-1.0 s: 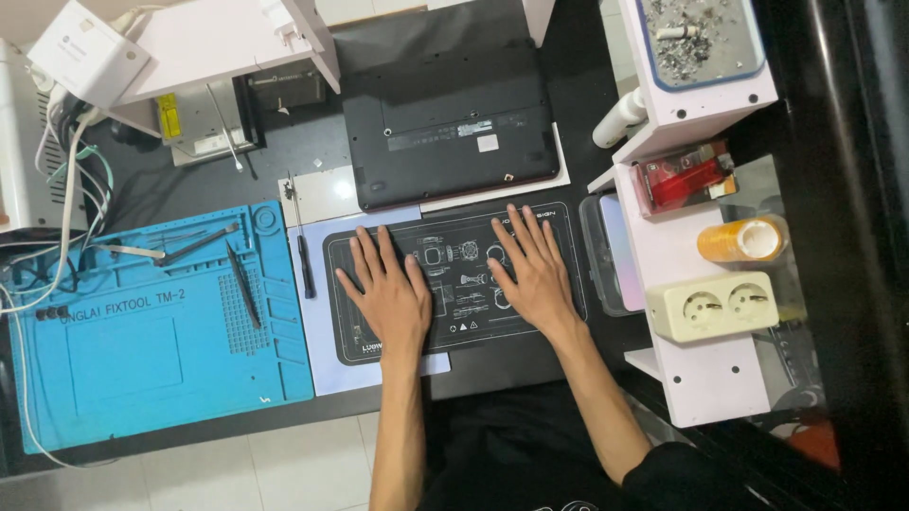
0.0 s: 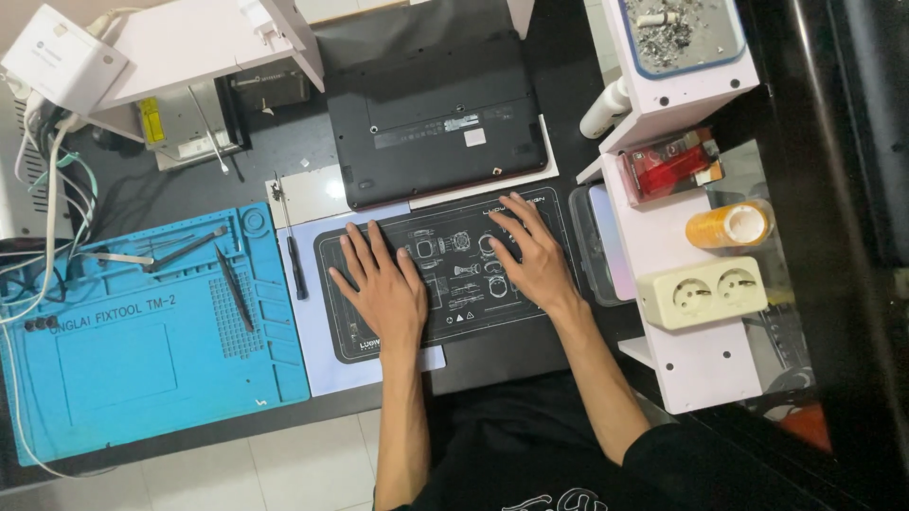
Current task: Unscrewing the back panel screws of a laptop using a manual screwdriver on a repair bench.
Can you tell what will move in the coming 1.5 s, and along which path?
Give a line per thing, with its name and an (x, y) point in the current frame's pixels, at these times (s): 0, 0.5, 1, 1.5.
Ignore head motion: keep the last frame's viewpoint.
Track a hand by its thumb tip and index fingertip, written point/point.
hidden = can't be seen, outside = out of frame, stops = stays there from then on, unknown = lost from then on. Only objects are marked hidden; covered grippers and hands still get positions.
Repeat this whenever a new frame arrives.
right hand: (492, 245)/(492, 215) (492, 263)/(494, 225) (495, 256)/(508, 215) (504, 241)/(534, 198)

